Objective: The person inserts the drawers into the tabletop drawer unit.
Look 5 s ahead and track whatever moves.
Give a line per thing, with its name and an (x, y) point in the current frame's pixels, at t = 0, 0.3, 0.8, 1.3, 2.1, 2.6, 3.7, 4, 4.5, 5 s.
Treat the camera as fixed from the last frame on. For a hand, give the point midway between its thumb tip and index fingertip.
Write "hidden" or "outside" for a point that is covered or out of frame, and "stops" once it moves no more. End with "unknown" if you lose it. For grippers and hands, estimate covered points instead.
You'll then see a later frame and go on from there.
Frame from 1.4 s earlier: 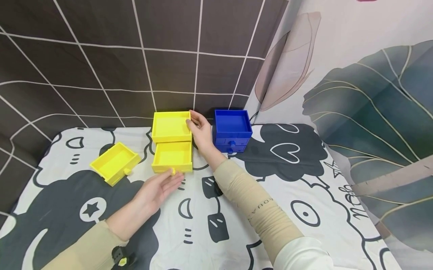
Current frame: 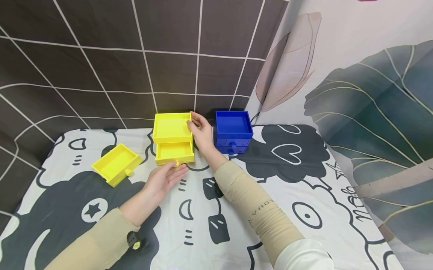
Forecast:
left hand: (180, 162) (178, 156) (178, 148) (178, 146) (166, 156) (151, 172) (133, 168) (131, 168) (127, 170) (135, 174)

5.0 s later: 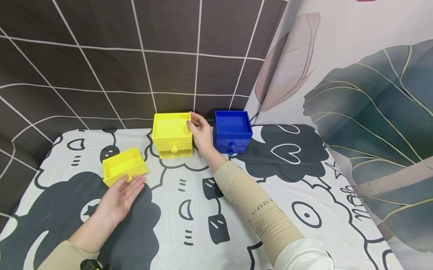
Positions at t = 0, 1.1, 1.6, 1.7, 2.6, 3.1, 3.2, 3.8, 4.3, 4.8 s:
yellow plastic drawer: (124, 167) (150, 173) (165, 173) (167, 173) (175, 165) (175, 164) (175, 164) (174, 162) (174, 161) (175, 158)
left hand: (135, 174) (159, 186) (172, 189) (174, 189) (180, 181) (182, 177) (182, 177) (180, 176) (181, 175) (181, 168)

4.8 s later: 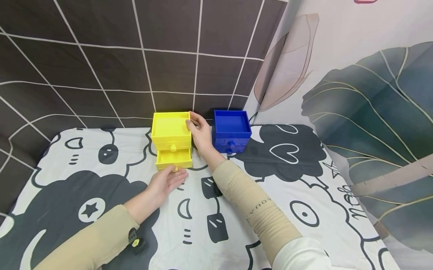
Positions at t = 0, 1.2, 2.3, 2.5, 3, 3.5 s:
left hand: (180, 168) (179, 164) (180, 162) (181, 159) (179, 153) (179, 152)

